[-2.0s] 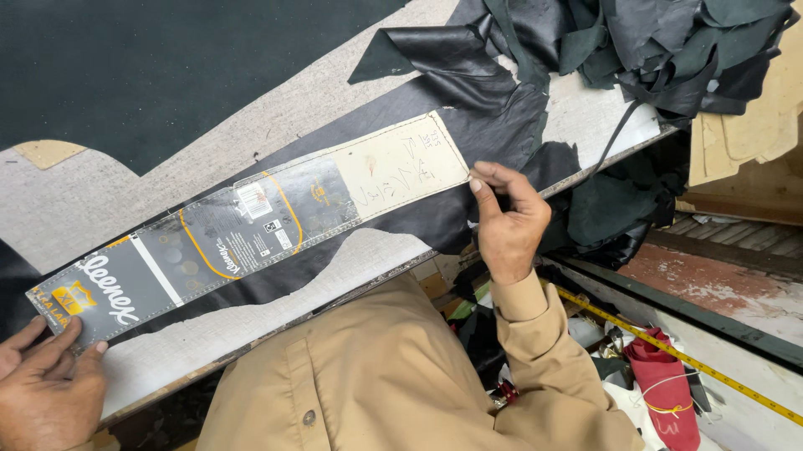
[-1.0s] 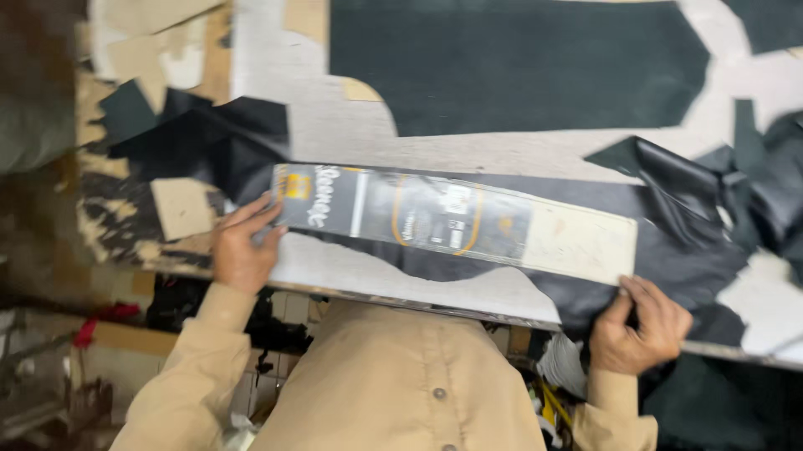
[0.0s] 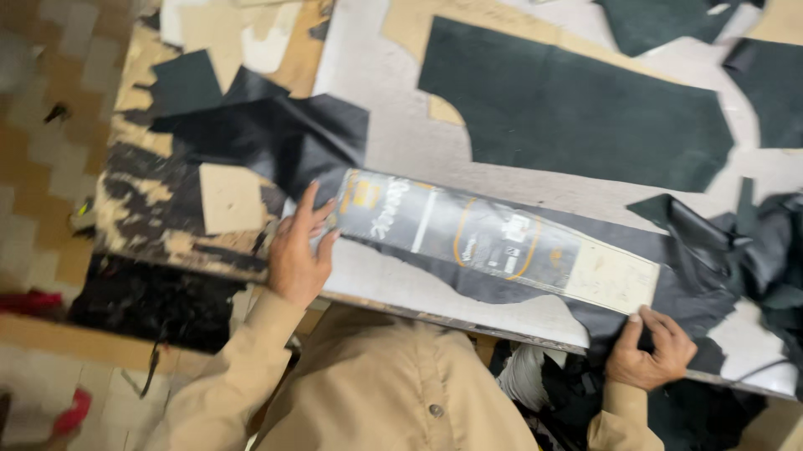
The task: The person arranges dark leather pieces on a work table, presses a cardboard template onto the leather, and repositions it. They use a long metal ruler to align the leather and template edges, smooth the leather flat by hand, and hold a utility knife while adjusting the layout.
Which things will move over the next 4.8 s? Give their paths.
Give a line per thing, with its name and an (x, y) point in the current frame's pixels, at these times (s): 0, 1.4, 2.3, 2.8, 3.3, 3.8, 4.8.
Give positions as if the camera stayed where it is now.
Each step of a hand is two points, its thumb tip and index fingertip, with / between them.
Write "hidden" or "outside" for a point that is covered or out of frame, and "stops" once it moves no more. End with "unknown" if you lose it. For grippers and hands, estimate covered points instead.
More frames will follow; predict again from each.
large tapered dark green leather panel on cardboard pattern: (571, 106) (540, 72) (484, 62) (482, 61) (489, 64) (494, 65) (487, 61)
rectangular dark green leather piece: (659, 19) (659, 19) (659, 19) (659, 19) outside outside outside
small dark leather piece with folded glossy edge: (772, 88) (772, 88) (772, 88) outside outside stops
left hand: (335, 235)/(313, 182) (424, 83)/(412, 44) outside outside (364, 1)/outside outside outside
right hand: (636, 320)/(638, 314) (606, 156)/(633, 118) (631, 142)/(636, 131) (771, 36)/(794, 11) outside outside outside

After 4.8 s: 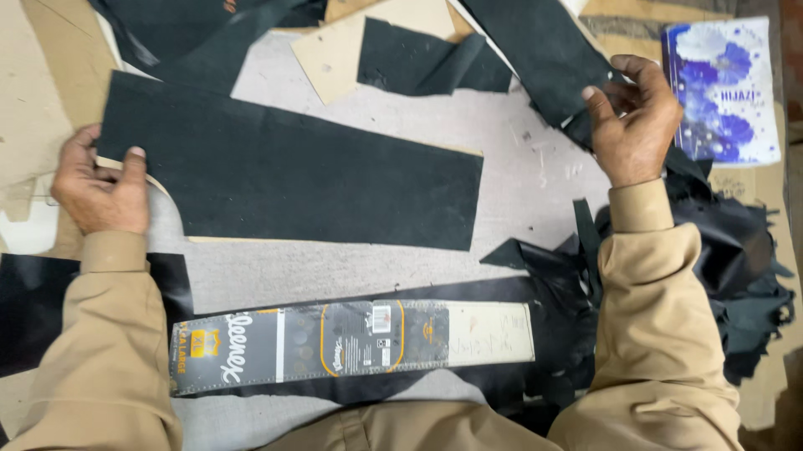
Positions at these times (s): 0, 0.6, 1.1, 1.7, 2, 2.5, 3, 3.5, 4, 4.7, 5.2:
long Kleenex-box cardboard template: (358, 338) (358, 338) (358, 338) (358, 334) (356, 330) (342, 133) stops
large tapered dark green leather panel on cardboard pattern: (289, 173) (293, 173) (297, 174) (303, 195) stops
rectangular dark green leather piece: (540, 50) (534, 39) (529, 30) (529, 30) (529, 30) (529, 30) (527, 22) (485, 29) (475, 36) (474, 33) (529, 106)
small dark leather piece with folded glossy edge: (595, 105) (595, 105) (595, 105) (595, 105) (595, 105) (595, 105) (595, 105) (595, 105) (569, 92) (552, 154) (552, 154)
tan angular cardboard pattern: (625, 132) (625, 132) (625, 132) (625, 132) (625, 132) (625, 132) (625, 132) (625, 132) (586, 42) stops
right hand: (593, 95)/(618, 69) (562, 333)/(567, 330) (551, 329)/(555, 329) (536, 329)/(546, 320) (524, 334)/(520, 318) (535, 205)/(535, 185) (567, 82)/(606, 36) (529, 102)/(543, 90) (604, 96)/(622, 72) (503, 114)/(536, 77) (573, 106)/(576, 95)

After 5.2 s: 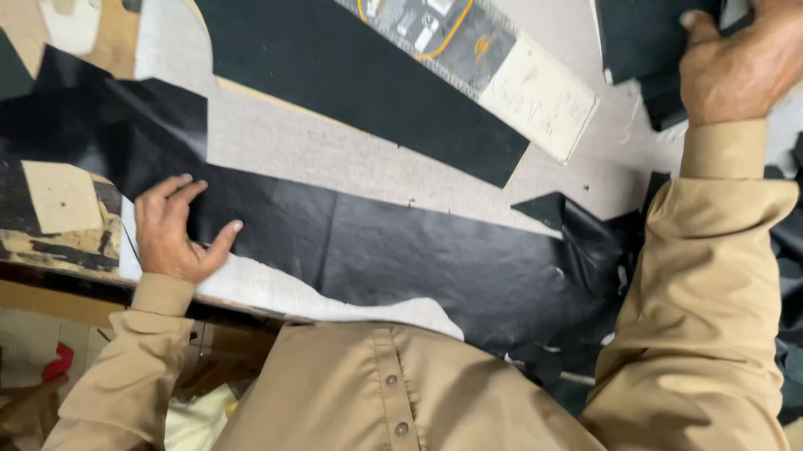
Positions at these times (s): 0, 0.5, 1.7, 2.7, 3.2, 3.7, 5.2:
rectangular dark green leather piece: (646, 35) (605, 51) outside (562, 95) hidden hidden hidden
cream rectangular cardboard template: hidden hidden hidden hidden hidden outside (427, 256)
long dark green leather piece: hidden hidden hidden hidden outside (651, 191) (651, 191)
left hand: (235, 223)/(200, 189) (232, 223)/(198, 197) (238, 224)/(206, 187) (232, 223)/(201, 195) (231, 222)/(201, 197) (235, 223)/(206, 195) (315, 287)/(333, 193)
right hand: (706, 45)/(718, 30) (629, 51)/(681, 25) (684, 33)/outside unknown

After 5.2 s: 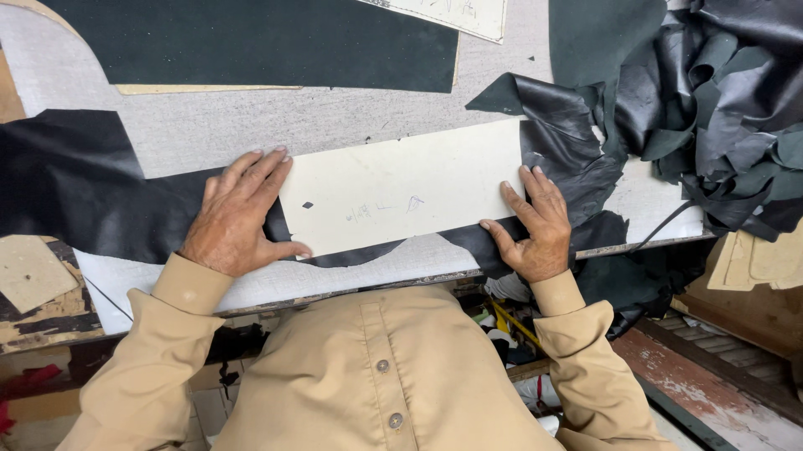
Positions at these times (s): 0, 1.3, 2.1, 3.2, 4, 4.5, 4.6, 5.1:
cream rectangular cardboard template: (404, 188) (404, 188) (405, 186) (399, 183) (392, 176) stops
long glossy black leather strip: (345, 257) (345, 257) (345, 257) (345, 257) (345, 257) (249, 205) stops
left hand: (310, 260)/(286, 161) (307, 266)/(290, 172) (308, 261)/(295, 174) (294, 263)/(287, 236) (424, 210)/(439, 187) (446, 202)/(464, 182) (445, 202)/(463, 183) (436, 193)/(463, 180)
right hand: (484, 223)/(505, 187) (480, 222)/(504, 186) (480, 220)/(507, 186) (498, 202)/(507, 179) (439, 238)/(444, 217) (453, 235)/(451, 222) (455, 235)/(451, 222) (448, 238)/(437, 220)

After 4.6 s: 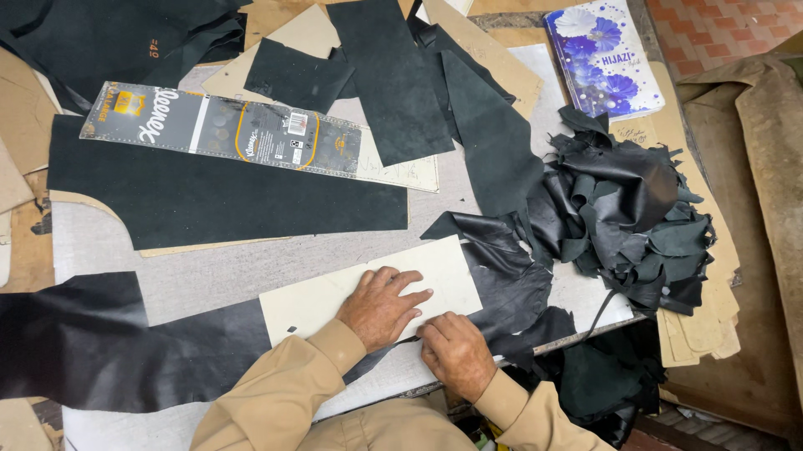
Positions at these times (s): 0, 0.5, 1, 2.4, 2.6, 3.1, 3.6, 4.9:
cream rectangular cardboard template: (370, 296) (371, 295) (375, 290) (367, 274) (368, 269) (373, 300) (391, 303) (390, 306)
long glossy black leather strip: (245, 336) (246, 335) (260, 327) (347, 345) stops
left hand: (415, 314)/(428, 296) (407, 308)/(428, 294) (408, 309)/(429, 294) (303, 357)/(286, 281) (299, 350)/(289, 274) (297, 380)/(302, 304) (325, 383)/(322, 315) (328, 368)/(314, 288)
right hand: (428, 344)/(423, 331) (423, 346)/(410, 331) (426, 357)/(410, 339) (447, 291)/(455, 268) (452, 289)/(453, 267) (459, 322)/(464, 302) (471, 316)/(478, 307) (467, 315)/(475, 297)

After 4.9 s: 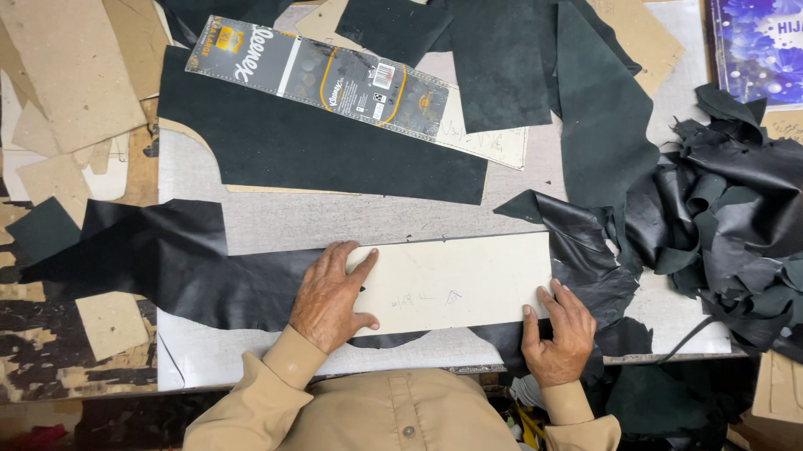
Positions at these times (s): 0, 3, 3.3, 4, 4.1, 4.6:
cream rectangular cardboard template: (449, 283) (304, 141) stops
long glossy black leather strip: (282, 288) (362, 291) (361, 295) (360, 275) (351, 295) (351, 295)
left hand: (377, 328)/(375, 250) (207, 258)/(164, 248) (201, 259)/(166, 250) (249, 295)/(245, 283) (267, 301)/(262, 283) (290, 308)/(281, 285)

